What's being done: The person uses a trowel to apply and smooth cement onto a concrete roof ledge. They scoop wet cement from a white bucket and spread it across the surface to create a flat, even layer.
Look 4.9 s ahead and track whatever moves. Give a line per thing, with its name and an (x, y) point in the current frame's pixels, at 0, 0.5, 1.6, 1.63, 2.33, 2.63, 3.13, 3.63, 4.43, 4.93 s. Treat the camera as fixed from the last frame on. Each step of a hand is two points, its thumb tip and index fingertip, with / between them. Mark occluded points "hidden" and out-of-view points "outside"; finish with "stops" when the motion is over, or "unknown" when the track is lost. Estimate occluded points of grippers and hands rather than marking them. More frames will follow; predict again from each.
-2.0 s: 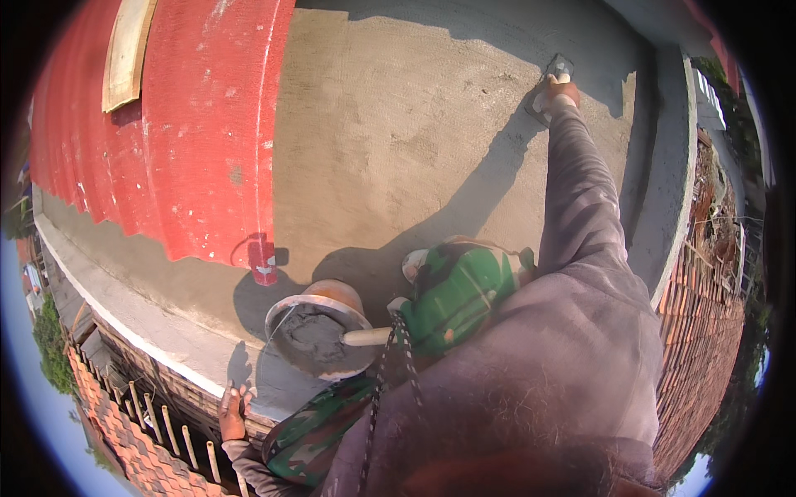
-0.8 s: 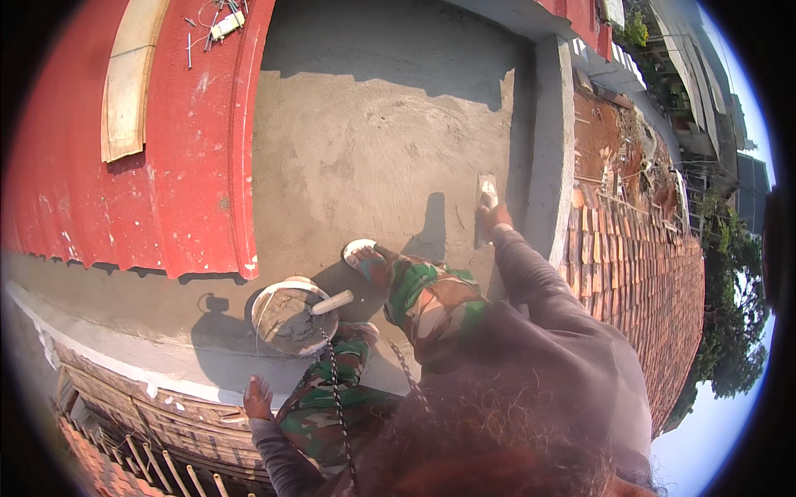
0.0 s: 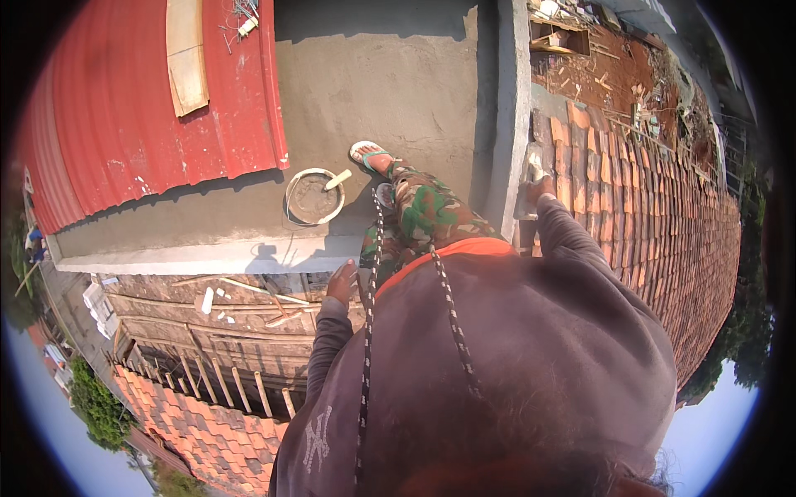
rectangular finishing float: (532, 180) (574, 203) (526, 115) (517, 115) (413, 164) (420, 164) stops
pointed trowel with white handle: (327, 186) (327, 186) (327, 186) (327, 186) (327, 186) (327, 186) (327, 193) (336, 178) (399, 120) (481, 62)
white cement bucket: (313, 198) (313, 198) (313, 198) (313, 198) (313, 198) (313, 198) (306, 201) (316, 190) (302, 211) (293, 200)
left hand: (348, 262)/(352, 262) (341, 275)/(346, 272) (405, 225)/(392, 221) (401, 221)/(387, 217) (347, 167)/(339, 167) (301, 188)/(285, 193) (299, 227)/(300, 227) (312, 212)/(307, 211) (298, 234)/(300, 233) (283, 211)/(267, 213)
right hand: (527, 187)/(541, 183) (569, 202)/(579, 203) (526, 122)/(535, 114) (517, 125)/(525, 116) (423, 170)/(417, 161) (375, 148)/(374, 138) (335, 192)/(345, 188) (347, 170)/(353, 169) (427, 120)/(427, 123) (484, 89)/(491, 84)

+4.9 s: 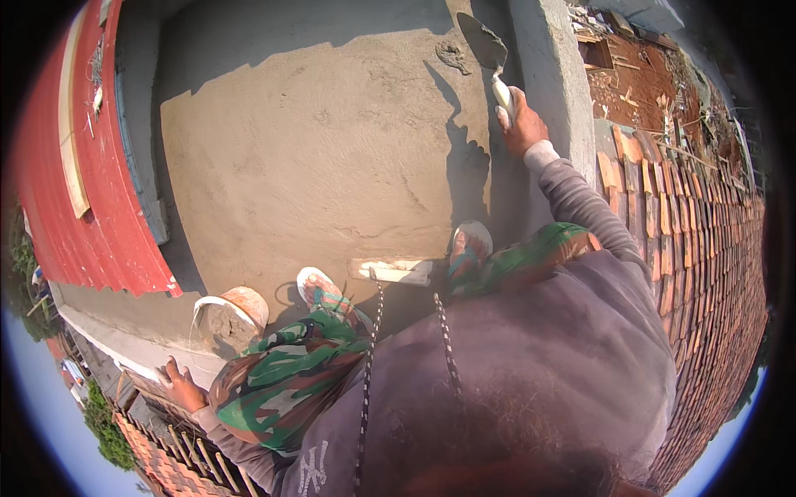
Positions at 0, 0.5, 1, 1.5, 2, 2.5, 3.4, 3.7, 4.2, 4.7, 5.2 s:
pointed trowel with white handle: (490, 60) (482, 71) (495, 64) (468, 76) (402, 73) (492, 58) (475, 83) (353, 98) (217, 233) (203, 312) (220, 310)
left hand: (179, 360)/(166, 356) (272, 322)/(248, 276) (294, 306)/(272, 258) (289, 295)/(278, 239) (279, 303)/(265, 246) (271, 312)/(256, 261) (268, 316)/(251, 260) (246, 302)/(228, 247) (186, 346)/(173, 357) (241, 350)/(244, 345) (245, 357)/(245, 348)
right hand: (504, 114)/(515, 103) (488, 86)/(499, 95) (500, 75)/(498, 96) (467, 94)/(477, 110) (408, 94)/(416, 114) (497, 74)/(502, 94) (474, 96)/(465, 108) (363, 116)/(380, 127) (240, 223)/(250, 204) (214, 298)/(214, 291) (236, 286)/(237, 280)

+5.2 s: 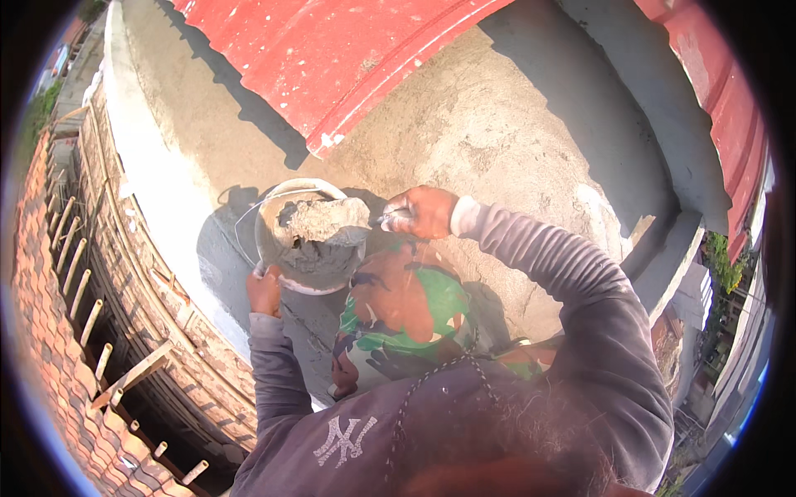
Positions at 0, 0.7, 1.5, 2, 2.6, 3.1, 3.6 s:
pointed trowel with white handle: (348, 221) (623, 214) (676, 263) (668, 172) (652, 167) (660, 206) (628, 127)
left hand: (278, 264)/(281, 254) outside outside outside outside outside outside
right hand: (398, 227)/(394, 219) (629, 249)/(624, 262) (684, 301)/(670, 305) (668, 193)/(667, 194) (652, 171)/(652, 176) (658, 218)/(659, 223) (631, 142)/(627, 148)

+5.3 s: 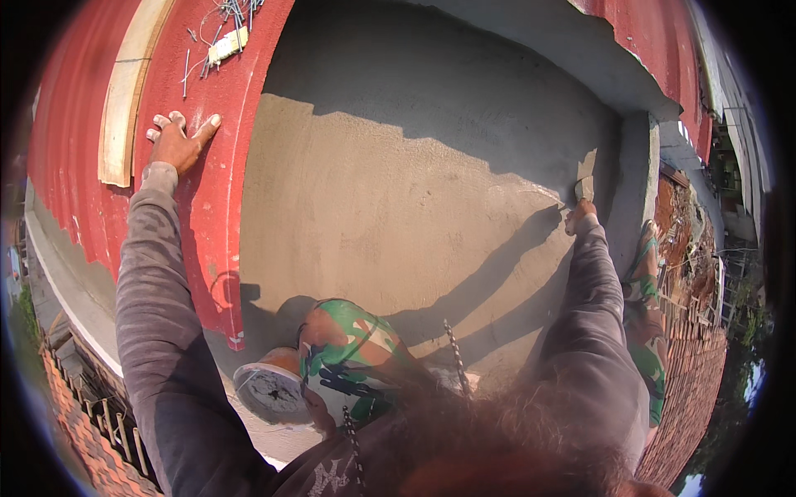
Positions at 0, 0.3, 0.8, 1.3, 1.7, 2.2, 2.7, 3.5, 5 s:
pointed trowel with white handle: (583, 190) (485, 166) (249, 395) (289, 375) (253, 381) (453, 193) (503, 52) (480, 45) (450, 36)
left hand: (217, 121)/(171, 115) (182, 138)/(165, 123) (234, 416)/(246, 408) (268, 402)/(281, 400) (178, 367)/(174, 359) (187, 89)/(142, 91) (160, 111)/(129, 103) unknown
right hand: (581, 199)/(575, 203) (492, 213)/(491, 217) (281, 390)/(266, 371) (298, 370)/(299, 362) (280, 370)/(281, 355) (514, 221)/(511, 229) (518, 78)/(525, 75) (468, 61)/(464, 64) (448, 40)/(446, 47)

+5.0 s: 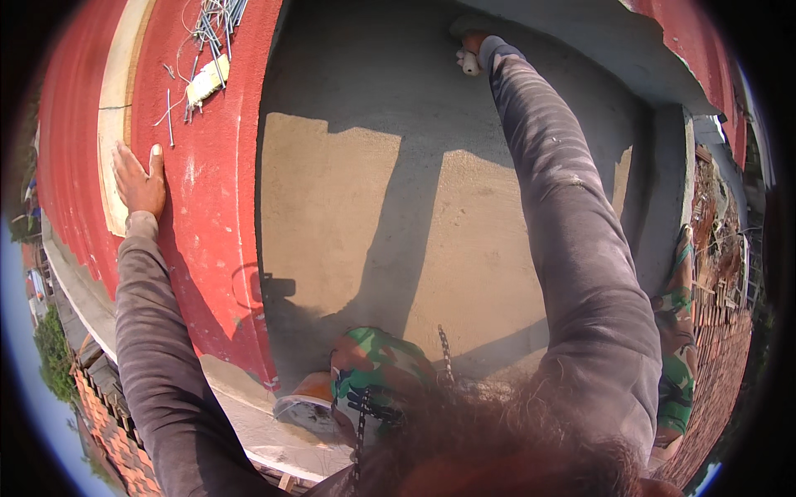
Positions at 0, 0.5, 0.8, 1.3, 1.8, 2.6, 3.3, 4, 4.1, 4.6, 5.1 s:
pointed trowel with white handle: (466, 30) (517, 37) (484, 46) (414, 40) (578, 85) (547, 72) (461, 35) (476, 46) (541, 44) (353, 63) (371, 52)
right hand: (465, 35)/(463, 42) (518, 46)/(515, 52) (468, 60)/(474, 61) (432, 48)/(442, 49) (570, 104)/(577, 102) (517, 84)/(520, 77) (461, 57)/(476, 60) (473, 61)/(481, 61) (527, 69)/(530, 68) (368, 70)/(384, 72) (377, 68)/(393, 71)

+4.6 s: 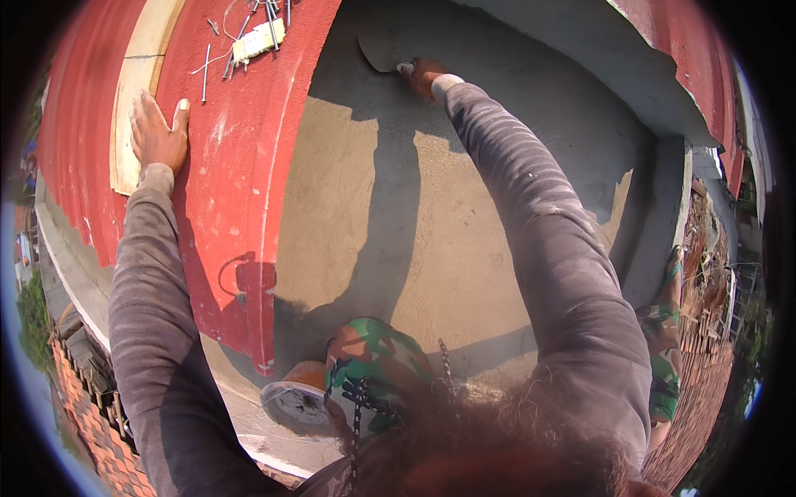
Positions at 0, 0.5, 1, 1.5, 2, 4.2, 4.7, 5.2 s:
pointed trowel with white handle: (383, 57) (401, 50) (555, 81) (459, 33) (573, 93) (317, 394) (317, 394) hidden
right hand: (401, 65)/(415, 70) (409, 65)/(423, 70) (556, 87)/(566, 93) (451, 46)/(446, 53) (580, 99)/(589, 103) (577, 272)/(574, 273) (492, 376)/(500, 373) (472, 390)/(471, 377)

